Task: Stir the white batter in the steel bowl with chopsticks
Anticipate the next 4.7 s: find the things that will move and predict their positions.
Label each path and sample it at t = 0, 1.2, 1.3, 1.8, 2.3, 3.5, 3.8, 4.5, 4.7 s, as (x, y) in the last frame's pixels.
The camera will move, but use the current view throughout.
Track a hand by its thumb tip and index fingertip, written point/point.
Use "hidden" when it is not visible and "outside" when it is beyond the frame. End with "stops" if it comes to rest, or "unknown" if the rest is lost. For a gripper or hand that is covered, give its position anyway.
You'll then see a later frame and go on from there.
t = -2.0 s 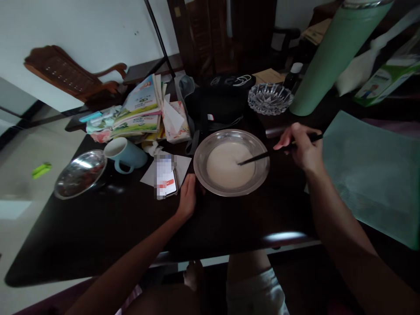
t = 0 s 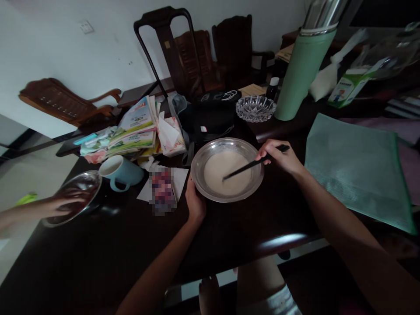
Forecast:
black chopsticks: (256, 163) (251, 161) (268, 154) (269, 152) (266, 160) (262, 162) (273, 155) (265, 154) (259, 162)
right hand: (269, 140)/(267, 153) (264, 144)/(263, 152) (280, 134)/(274, 146) (275, 135)/(278, 137) (276, 135)/(275, 144) (271, 138)/(268, 145) (278, 133)/(274, 142) (271, 138)/(268, 145) (269, 140)/(266, 149)

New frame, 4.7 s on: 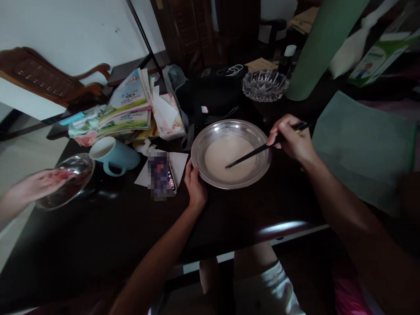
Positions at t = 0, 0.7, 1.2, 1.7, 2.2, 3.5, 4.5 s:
black chopsticks: (267, 146) (281, 142) (263, 148) (267, 140) (281, 139) (266, 145) (275, 141)
right hand: (281, 120)/(276, 131) (291, 113)/(283, 125) (277, 123)/(273, 133) (279, 120)/(274, 129) (289, 114)/(282, 126) (277, 123)/(274, 128) (284, 118)/(279, 129)

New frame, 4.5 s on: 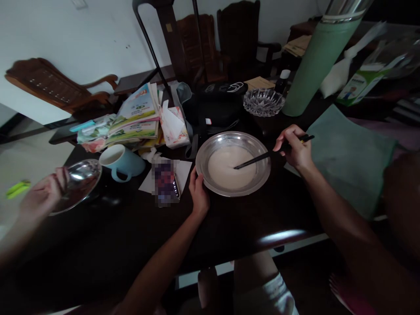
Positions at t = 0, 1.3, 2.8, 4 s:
black chopsticks: (274, 152) (265, 159) (267, 159) (264, 161)
right hand: (282, 133)/(277, 142) (277, 139)/(271, 148) (276, 138)/(271, 146) (274, 140)/(269, 149)

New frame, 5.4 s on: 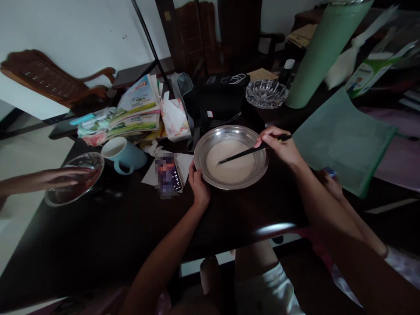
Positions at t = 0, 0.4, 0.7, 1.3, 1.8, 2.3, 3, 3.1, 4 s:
black chopsticks: (255, 150) (259, 153) (271, 151) (257, 148) (266, 146) (270, 149) (264, 146) (268, 149) (259, 152)
right hand: (265, 133)/(262, 139) (269, 132)/(263, 139) (279, 124)/(269, 138) (267, 132)/(263, 142) (275, 126)/(267, 137) (278, 124)/(268, 137) (274, 127)/(266, 137) (276, 125)/(267, 136) (270, 130)/(263, 139)

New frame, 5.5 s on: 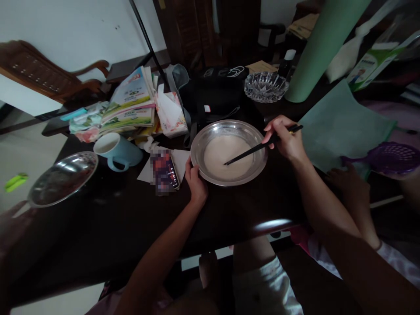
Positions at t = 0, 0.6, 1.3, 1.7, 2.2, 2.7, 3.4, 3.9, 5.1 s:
right hand: (274, 120)/(265, 131) (271, 121)/(266, 130) (266, 126)/(261, 134) (267, 124)/(262, 133) (275, 118)/(266, 129) (270, 122)/(264, 133) (277, 117)/(270, 130) (271, 121)/(265, 132) (274, 118)/(268, 129)

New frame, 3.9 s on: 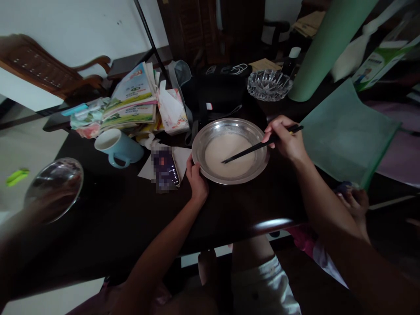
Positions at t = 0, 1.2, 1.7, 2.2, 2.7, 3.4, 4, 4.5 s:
black chopsticks: (263, 144) (267, 142) (258, 142) (263, 138) (273, 139) (262, 139) (270, 138) (270, 141)
right hand: (275, 120)/(268, 131) (278, 117)/(271, 128) (270, 121)/(265, 129) (274, 119)/(268, 128) (282, 112)/(275, 124) (272, 120)/(266, 128) (283, 112)/(274, 126) (281, 114)/(273, 128)

